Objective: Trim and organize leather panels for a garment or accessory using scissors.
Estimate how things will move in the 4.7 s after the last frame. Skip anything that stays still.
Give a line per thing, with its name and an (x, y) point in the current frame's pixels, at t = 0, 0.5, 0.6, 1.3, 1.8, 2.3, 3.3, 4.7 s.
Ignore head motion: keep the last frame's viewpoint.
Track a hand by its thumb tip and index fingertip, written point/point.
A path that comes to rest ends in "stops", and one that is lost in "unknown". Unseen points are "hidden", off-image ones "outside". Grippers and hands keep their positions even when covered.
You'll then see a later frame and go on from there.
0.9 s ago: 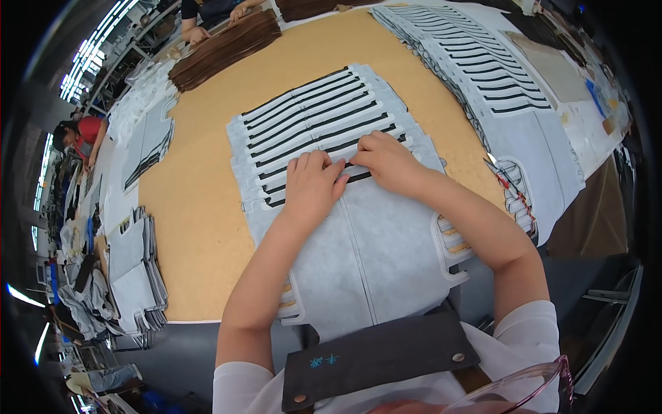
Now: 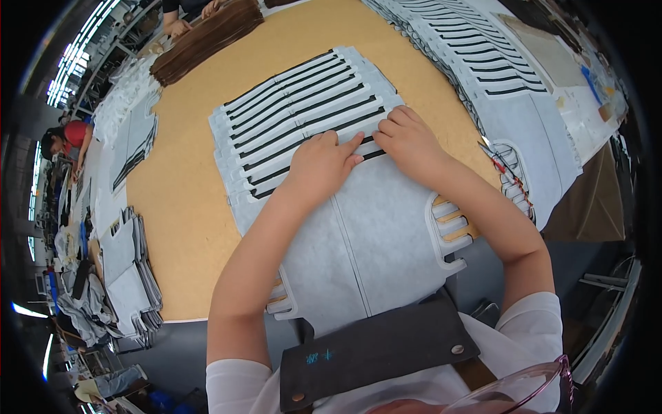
grey leather panel with black-striped slats: (333, 188) (336, 191) (335, 192) (339, 173) (332, 175) (339, 172) (327, 176) (330, 179)
left hand: (356, 161)/(359, 139) (368, 159)/(369, 136) (366, 160)/(366, 138) (165, 269)/(188, 222) (170, 412)/(185, 411) (113, 385)/(140, 400) (241, 189)/(250, 179) (252, 179)/(248, 182)
right hand: (389, 144)/(382, 140) (400, 143)/(386, 136) (398, 148)/(385, 140) (397, 155)/(382, 145) (322, 146)/(325, 134) (319, 152)/(330, 131) (271, 171)/(258, 171) (282, 162)/(278, 160)

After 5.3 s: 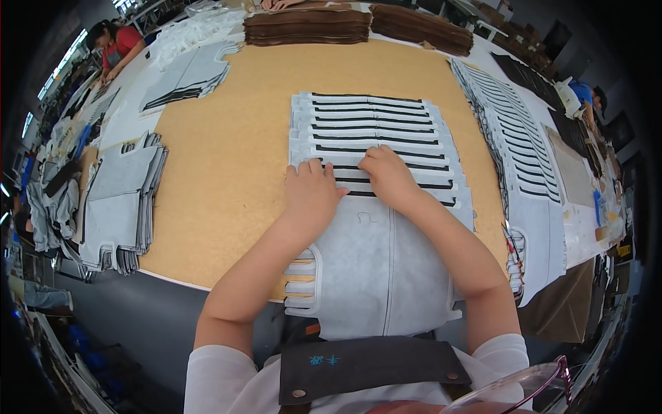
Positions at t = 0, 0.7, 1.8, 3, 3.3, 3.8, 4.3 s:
left hand: (340, 190)/(329, 164) (378, 190)/(361, 162) (387, 187)/(387, 171) (405, 184)/(410, 168) (412, 192)/(418, 173) (416, 192)/(419, 174) (384, 198)/(384, 167)
right hand: (374, 173)/(364, 170) (385, 173)/(381, 168) (403, 179)/(395, 175) (442, 179)/(443, 171) (444, 182)/(442, 179) (437, 196)/(437, 185) (434, 199)/(429, 180)

